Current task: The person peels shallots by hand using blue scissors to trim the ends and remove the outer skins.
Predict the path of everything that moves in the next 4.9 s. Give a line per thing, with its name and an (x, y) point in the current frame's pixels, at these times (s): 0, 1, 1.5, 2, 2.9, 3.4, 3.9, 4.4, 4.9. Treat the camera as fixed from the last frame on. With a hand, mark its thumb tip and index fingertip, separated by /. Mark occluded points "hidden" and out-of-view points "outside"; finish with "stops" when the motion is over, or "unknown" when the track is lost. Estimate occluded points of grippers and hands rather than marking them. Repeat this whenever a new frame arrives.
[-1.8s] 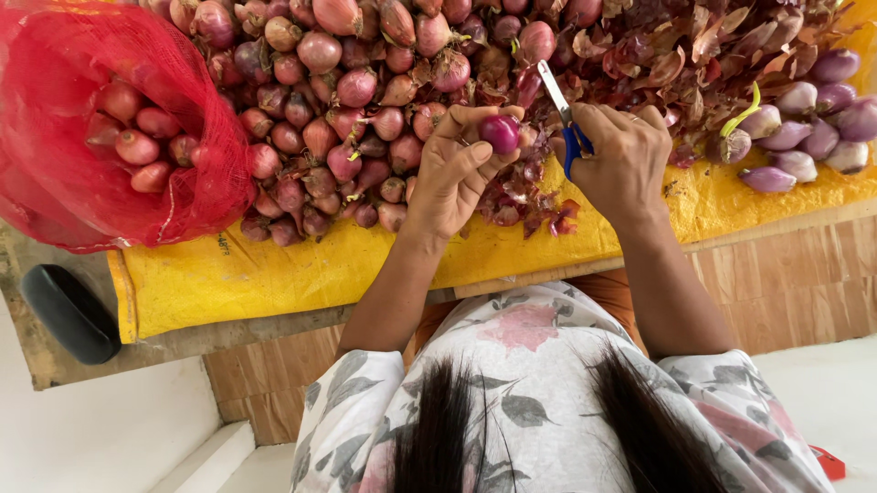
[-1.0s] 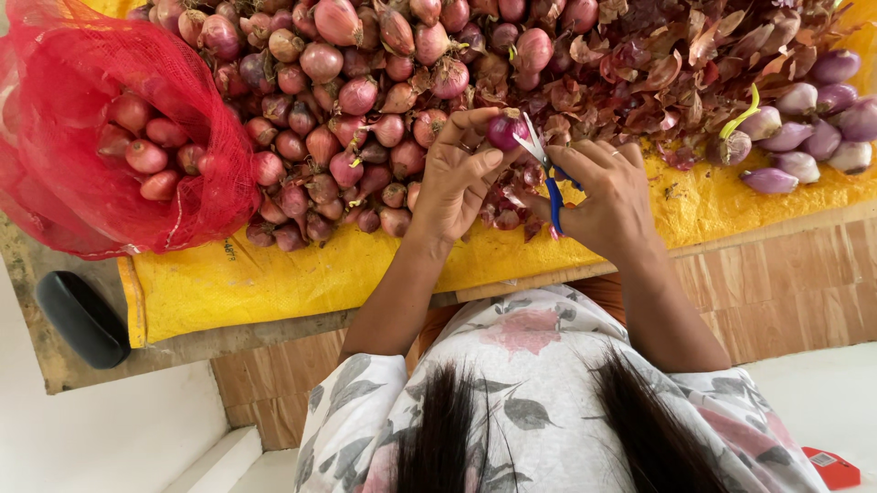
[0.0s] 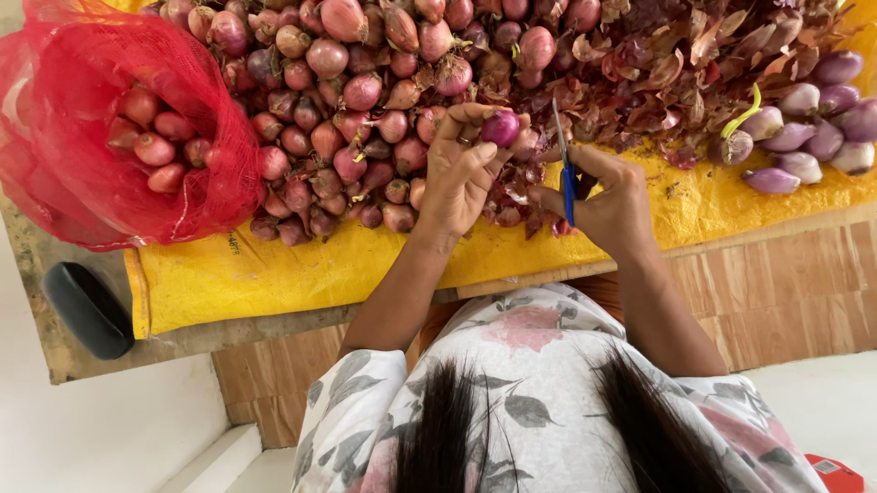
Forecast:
blue-handled scissors: (566, 163) (528, 113) (487, 125) (498, 115) (501, 142) (517, 99) (522, 99) (520, 96) (528, 76)
peeled purple shallot: (500, 129) (467, 121) (439, 113) (426, 107) (441, 107) (273, 89) (151, 102) (171, 112) (161, 122)
left hand: (496, 145)/(483, 114) (477, 139)/(446, 92) (451, 125)/(417, 96) (449, 121)/(410, 87) (457, 126)/(418, 95) (293, 108)/(259, 68) (171, 122)/(137, 85) (186, 126)/(157, 93) (340, 164)/(365, 130)
right hand: (528, 196)/(545, 159) (509, 165)/(523, 97) (469, 175)/(469, 128) (478, 164)/(478, 107) (488, 192)/(481, 151) (492, 145)/(487, 105) (493, 135)/(496, 101) (494, 139)/(496, 108) (512, 95)/(488, 81)

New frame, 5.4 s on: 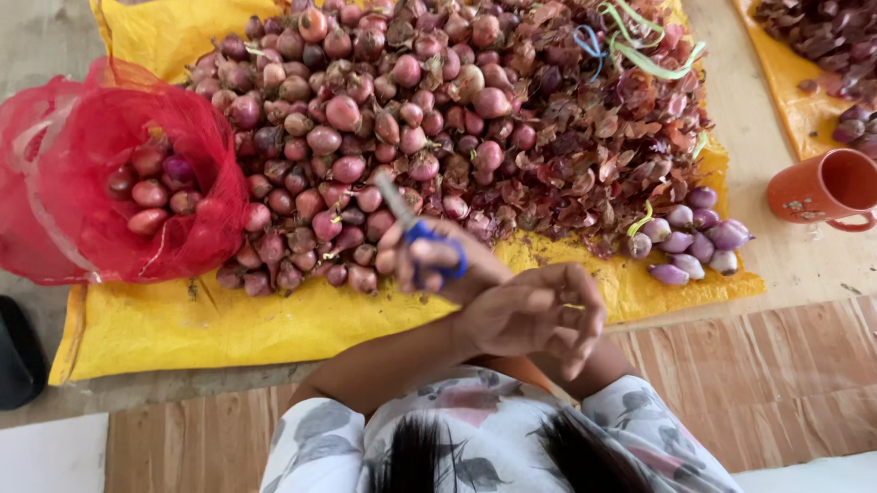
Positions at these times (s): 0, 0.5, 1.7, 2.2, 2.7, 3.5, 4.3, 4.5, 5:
blue-handled scissors: (417, 233) (455, 225) (473, 173) (471, 189) (509, 178) (493, 184) (461, 207) (457, 211) (452, 215)
pinkish-brown shallot: (492, 103) (492, 103) (492, 103) (492, 103) (492, 103) (456, 154) (404, 182) stops
left hand: (552, 301)/(598, 305) (469, 218)/(458, 194) (484, 181)/(478, 175) (476, 192)/(475, 185) (473, 139)/(477, 121) (473, 164)/(449, 130) (421, 188)/(396, 170) (414, 184)/(395, 176) (411, 185)/(401, 188)
right hand: (414, 249)/(384, 241) (436, 242)/(447, 226) (477, 221)/(475, 194) (465, 237)/(466, 206) (491, 201)/(492, 165) (481, 228)/(497, 170) (460, 231)/(462, 198) (457, 237)/(459, 204) (446, 246)/(447, 209)

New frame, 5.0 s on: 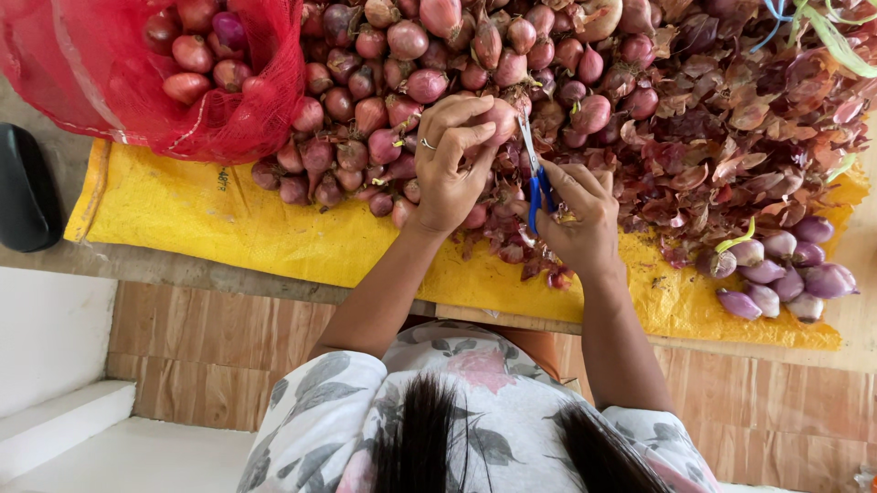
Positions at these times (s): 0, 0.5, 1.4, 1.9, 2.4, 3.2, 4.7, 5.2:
blue-handled scissors: (536, 173) (542, 171) (541, 170) (533, 180) (554, 173) (550, 175) (540, 183) (542, 179)
pinkish-brown shallot: (496, 120) (500, 121) (494, 122) (489, 122) (502, 127) (508, 137) (496, 124) (500, 129)
left hand: (507, 125)/(496, 126) (510, 140)/(488, 124) (505, 144)/(481, 118) (498, 136)/(480, 134) (509, 155)/(483, 117) (511, 149)/(513, 101) (507, 151)/(490, 114) (506, 149)/(498, 114)
right hand: (516, 205)/(534, 164) (521, 206)/(538, 169) (529, 198)/(539, 165) (515, 212)/(537, 176) (527, 210)/(547, 167) (533, 197)/(550, 168) (518, 198)/(548, 176) (517, 192)/(549, 168)

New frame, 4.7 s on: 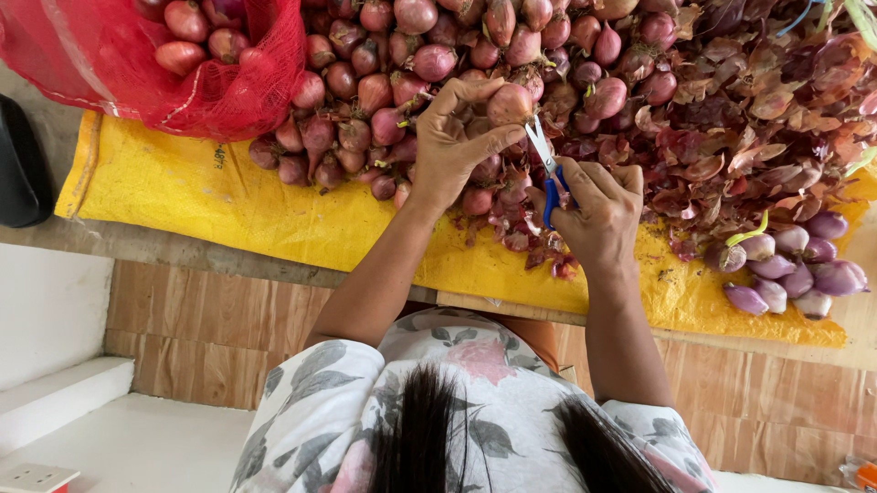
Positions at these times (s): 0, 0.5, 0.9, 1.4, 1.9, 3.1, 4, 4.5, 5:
pinkish-brown shallot: (508, 105) (512, 111) (513, 115) (512, 120) (507, 125) (523, 121) stops
left hand: (519, 135)/(502, 95) (518, 133)/(511, 95) (518, 134)/(516, 96) (512, 123)/(514, 111) (518, 127)/(501, 123) (518, 139)/(506, 114) (518, 135)/(515, 110) (523, 147)/(518, 108) (523, 145)/(525, 105)
right hand: (527, 185)/(559, 163) (527, 179)/(561, 154) (535, 187)/(560, 171) (531, 176)/(565, 153) (539, 171)/(561, 170) (523, 183)/(559, 166) (528, 183)/(559, 172) (527, 188)/(560, 161) (530, 194)/(559, 169)

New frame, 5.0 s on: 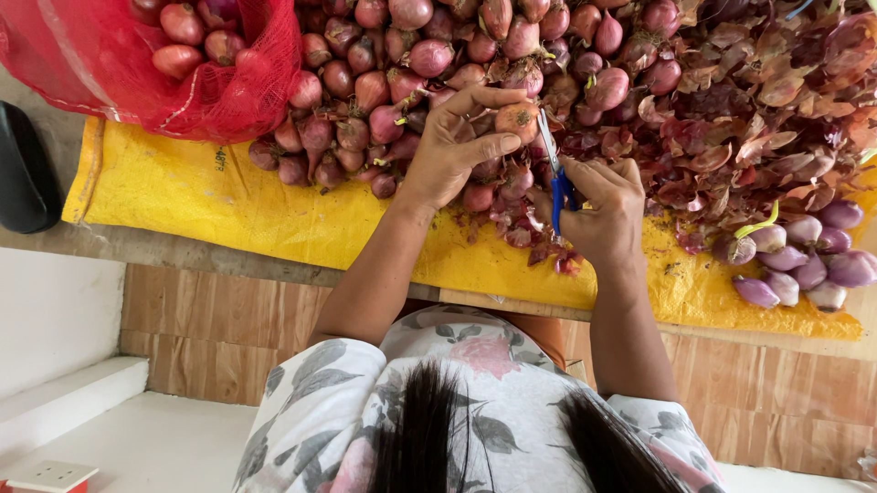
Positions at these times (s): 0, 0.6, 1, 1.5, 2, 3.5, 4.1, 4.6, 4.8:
blue-handled scissors: (556, 168) (557, 163) (554, 172) (566, 167) (558, 167) (583, 157) (622, 142) (614, 142) (611, 139)
pinkish-brown shallot: (517, 122) (518, 122) (514, 120) (515, 120) (515, 121) (530, 136) (584, 157) (576, 161) (572, 160)
left hand: (518, 141)/(520, 99) (513, 136)/(502, 108) (510, 128)/(508, 104) (508, 130)/(510, 104) (525, 144)/(504, 112) (527, 157)/(523, 114) (570, 182)/(572, 149) (553, 158)/(545, 163) (547, 159)/(542, 163)
right hand: (529, 190)/(559, 163) (534, 181)/(560, 158) (535, 185)/(556, 165) (538, 182)/(563, 170) (550, 172)/(564, 165) (546, 172)/(565, 162) (597, 173)/(595, 131) (579, 166)/(586, 137) (576, 167)/(585, 136)

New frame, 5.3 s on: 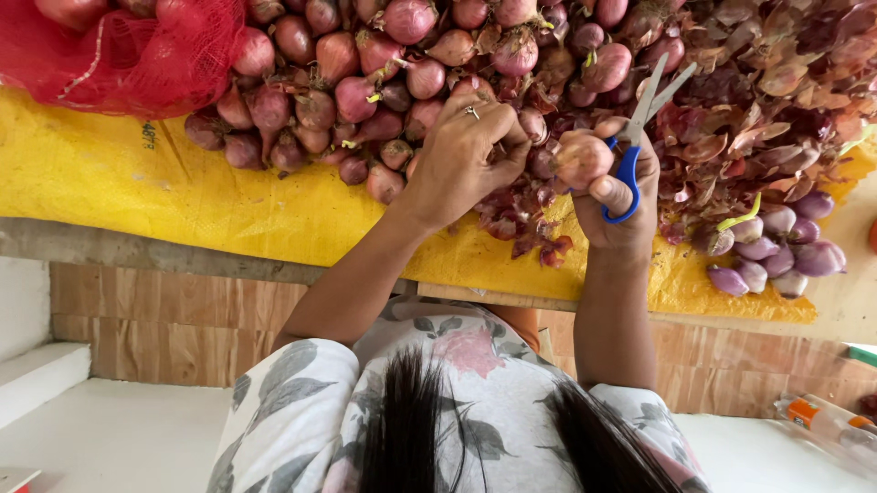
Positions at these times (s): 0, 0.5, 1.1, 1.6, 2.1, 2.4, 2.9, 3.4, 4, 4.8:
blue-handled scissors: (630, 138) (632, 138) (620, 146) (641, 156) (633, 170) (609, 179) (582, 178) (599, 179) (595, 178) (560, 157)
pinkish-brown shallot: (582, 159) (577, 152) (563, 162) (586, 168) (577, 177) (564, 170) (549, 176) (554, 178) (552, 175) (520, 112)
left hand: (518, 148)/(511, 154) (550, 157)/(553, 150) (527, 144)/(524, 155) (540, 169)/(559, 150) (553, 187)/(556, 164) (534, 175)/(537, 169) (518, 182)/(512, 184) (525, 179)/(523, 181) (523, 185)/(528, 179) (523, 143)/(541, 69)
right hand: (595, 185)/(601, 130) (573, 177)/(606, 129) (558, 187)/(598, 139) (573, 203)/(619, 148) (554, 207)/(603, 164) (538, 190)/(583, 164) (521, 192)/(555, 168) (532, 198)/(569, 168) (530, 202)/(569, 166) (535, 154)/(558, 131)

